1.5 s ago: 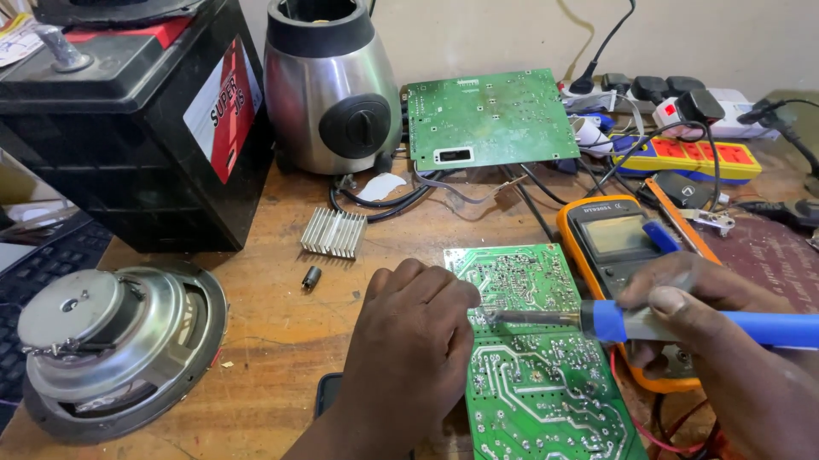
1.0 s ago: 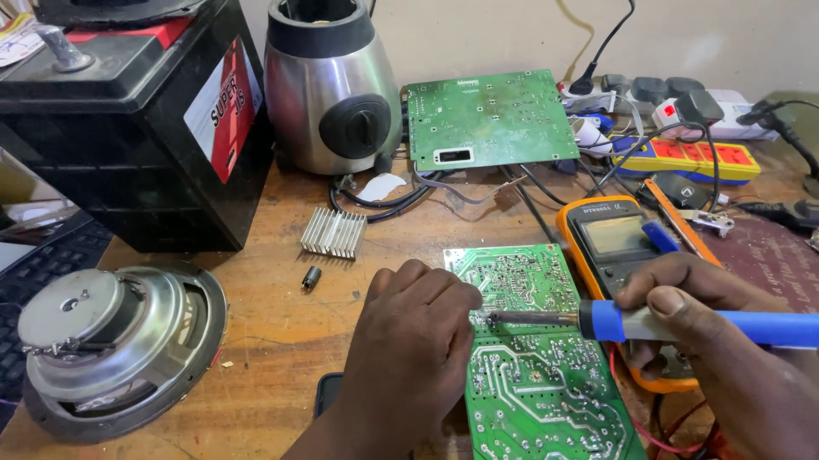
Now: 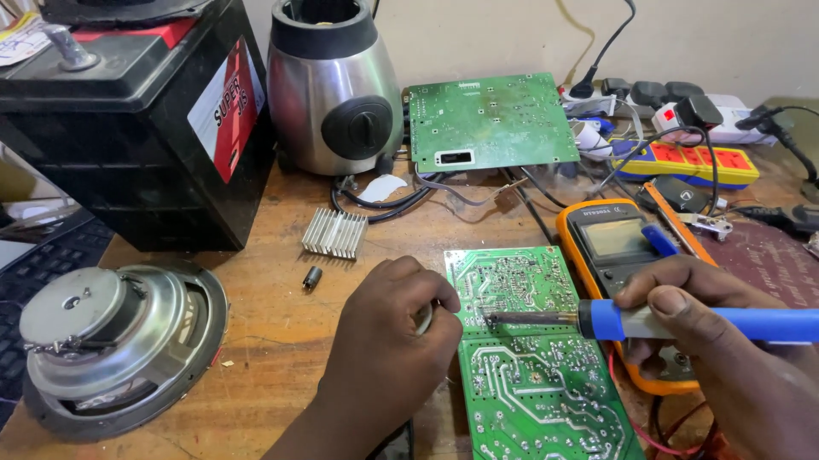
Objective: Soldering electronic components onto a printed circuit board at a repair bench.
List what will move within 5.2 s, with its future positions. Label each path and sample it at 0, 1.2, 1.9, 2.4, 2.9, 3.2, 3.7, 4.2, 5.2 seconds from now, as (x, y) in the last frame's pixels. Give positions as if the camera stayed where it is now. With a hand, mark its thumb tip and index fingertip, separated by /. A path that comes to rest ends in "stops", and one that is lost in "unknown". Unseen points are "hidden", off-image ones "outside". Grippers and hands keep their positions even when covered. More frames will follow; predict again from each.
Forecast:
small coil of solder wire: (425, 319) hidden hidden (442, 326) hidden hidden hidden hidden (428, 314)
left hand: (440, 315)/(453, 318) (451, 318)/(464, 315) (454, 322)/(466, 322) (451, 318)/(461, 312) (457, 321)/(469, 321) (451, 315)/(466, 312) (449, 320)/(462, 314) (452, 318)/(463, 321) (442, 312)/(458, 308)
right hand: (658, 286)/(620, 311) (650, 285)/(615, 310) (650, 286)/(614, 306) (655, 281)/(616, 307) (650, 285)/(613, 313) (652, 284)/(615, 311) (652, 284)/(611, 309) (646, 286)/(609, 309) (639, 289)/(608, 314)

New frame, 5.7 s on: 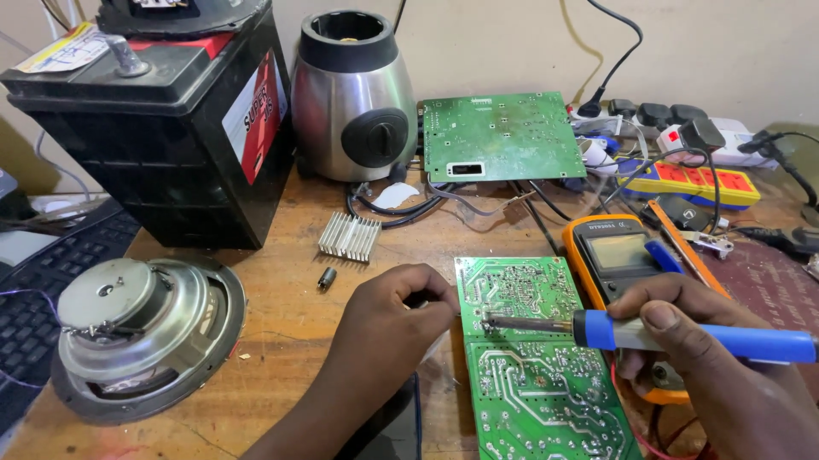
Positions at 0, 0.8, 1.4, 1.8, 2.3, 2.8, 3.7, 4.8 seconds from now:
small coil of solder wire: (424, 307) (442, 325) hidden hidden hidden (445, 325) stops
left hand: (451, 301)/(450, 319) (448, 324)/(459, 314) (458, 324)/(469, 320) (460, 323)/(469, 317) (452, 316)/(463, 311) (449, 318)/(461, 310) (448, 324)/(457, 320) (449, 326)/(459, 322)
right hand: (645, 298)/(612, 322) (650, 293)/(613, 316) (649, 291)/(609, 312) (644, 294)/(611, 315) (651, 292)/(615, 312) (666, 289)/(621, 304) (643, 295)/(605, 317) (639, 293)/(598, 310)

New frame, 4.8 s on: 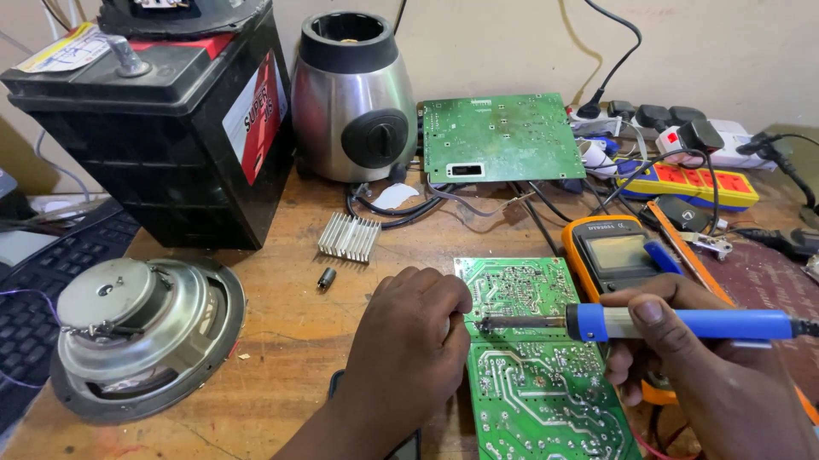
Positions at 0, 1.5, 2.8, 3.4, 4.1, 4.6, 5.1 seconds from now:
blue-handled soldering iron: (628, 322) (625, 324) (628, 310) (596, 339) (635, 312) (689, 299) (658, 323)
small coil of solder wire: (447, 327) (446, 329) (417, 340) (522, 406) (467, 392) (451, 336) (450, 359)
left hand: (448, 327)/(458, 323) (452, 327)/(462, 329) (442, 307)/(448, 304) (563, 396)/(536, 400) (513, 359)/(513, 372) (466, 345)/(467, 357) (474, 354)/(474, 364)
right hand: (638, 294)/(596, 311) (635, 298)/(599, 311) (640, 284)/(599, 296) (597, 401)/(610, 361) (631, 342)/(629, 316) (708, 289)/(686, 278) (668, 306)/(654, 302)

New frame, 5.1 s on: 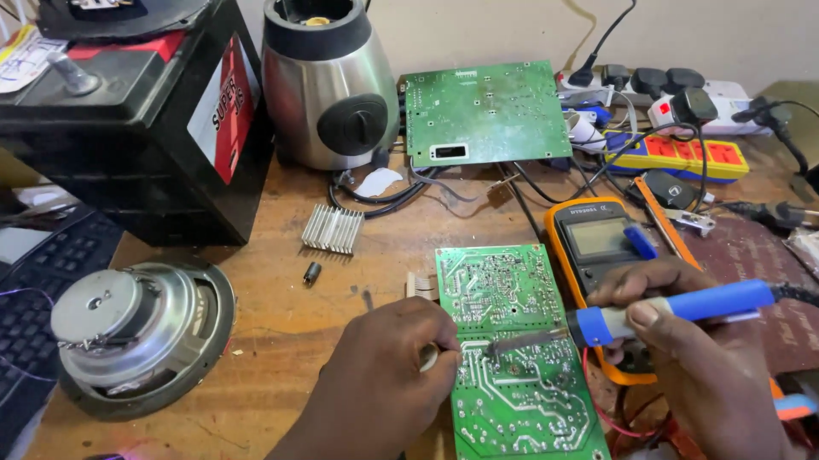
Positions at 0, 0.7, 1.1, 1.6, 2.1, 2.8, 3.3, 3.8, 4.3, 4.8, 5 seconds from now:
blue-handled soldering iron: (627, 321) (627, 325) (628, 333) (642, 327) (624, 330) (622, 334) (628, 329) (619, 337) stops
small coil of solder wire: (429, 358) (437, 369) (442, 371) (439, 369) (441, 371) (443, 376) (441, 374) stops
right hand: (637, 306)/(625, 300) (635, 316)/(620, 307) (632, 322)/(613, 311) (648, 321)/(630, 307) (631, 321)/(609, 309) (627, 321)/(606, 311) (636, 318)/(613, 306) (623, 326)/(602, 311) (624, 331)/(601, 314) stops

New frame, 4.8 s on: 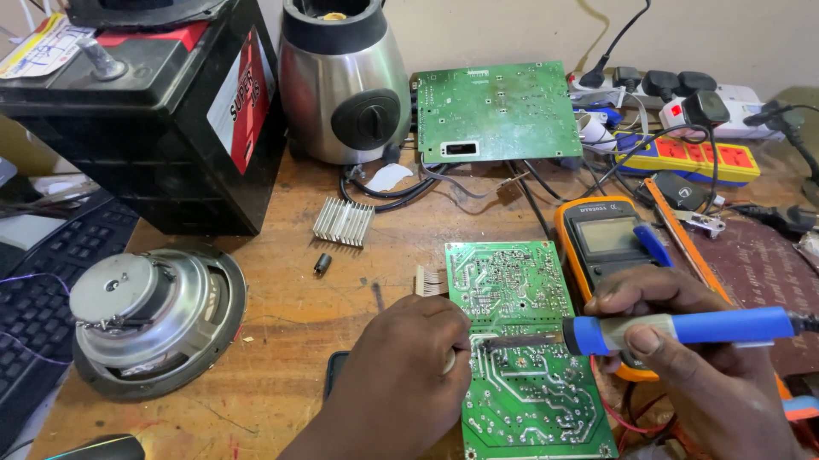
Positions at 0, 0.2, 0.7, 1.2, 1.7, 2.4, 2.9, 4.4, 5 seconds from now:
blue-handled soldering iron: (631, 332) (633, 334) (634, 326) (625, 328) (621, 324) (621, 327) (620, 323) stops
small coil of solder wire: (449, 360) (448, 360) (446, 360) (448, 359) (446, 357) (449, 357) (433, 345) stops
left hand: (467, 353)/(466, 349) (467, 352)/(467, 349) (463, 355)/(463, 350) (465, 350)/(466, 346) (467, 349)/(467, 344) (470, 347)/(469, 343) (445, 342)/(447, 348) (459, 344)/(456, 354) (457, 341)/(456, 348)
right hand: (637, 327)/(615, 310) (635, 329)/(614, 311) (645, 317)/(620, 300) (627, 320)/(608, 303) (623, 327)/(613, 291) (624, 329)/(610, 298) (632, 325)/(616, 293) (624, 329)/(606, 299) (624, 330)/(605, 301)

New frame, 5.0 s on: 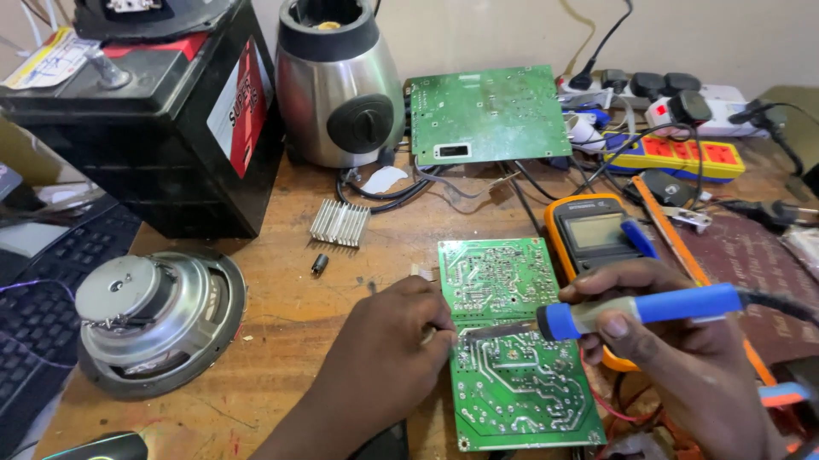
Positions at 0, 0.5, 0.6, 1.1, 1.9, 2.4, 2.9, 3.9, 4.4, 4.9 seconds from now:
blue-handled soldering iron: (598, 316) (617, 334) (618, 341) (614, 354) (611, 374) (603, 447) (666, 431) outside outside outside
small coil of solder wire: (427, 335) (390, 294) (389, 294) (404, 301) (428, 313) (424, 315) (422, 317) hidden hidden hidden
left hand: (449, 335)/(447, 342) (400, 293)/(404, 301) (400, 290)/(401, 301) (413, 285)/(411, 298) (432, 313)/(440, 319) (434, 316)/(438, 317) (432, 315)/(435, 323) (437, 315)/(444, 304) (444, 311)/(443, 301) (438, 311)/(442, 315)
right hand: (606, 318)/(588, 292) (611, 316)/(589, 294) (613, 319)/(590, 297) (601, 325)/(584, 308) (594, 343)/(576, 327) (550, 407)/(541, 395) (661, 398)/(632, 358) outside unknown

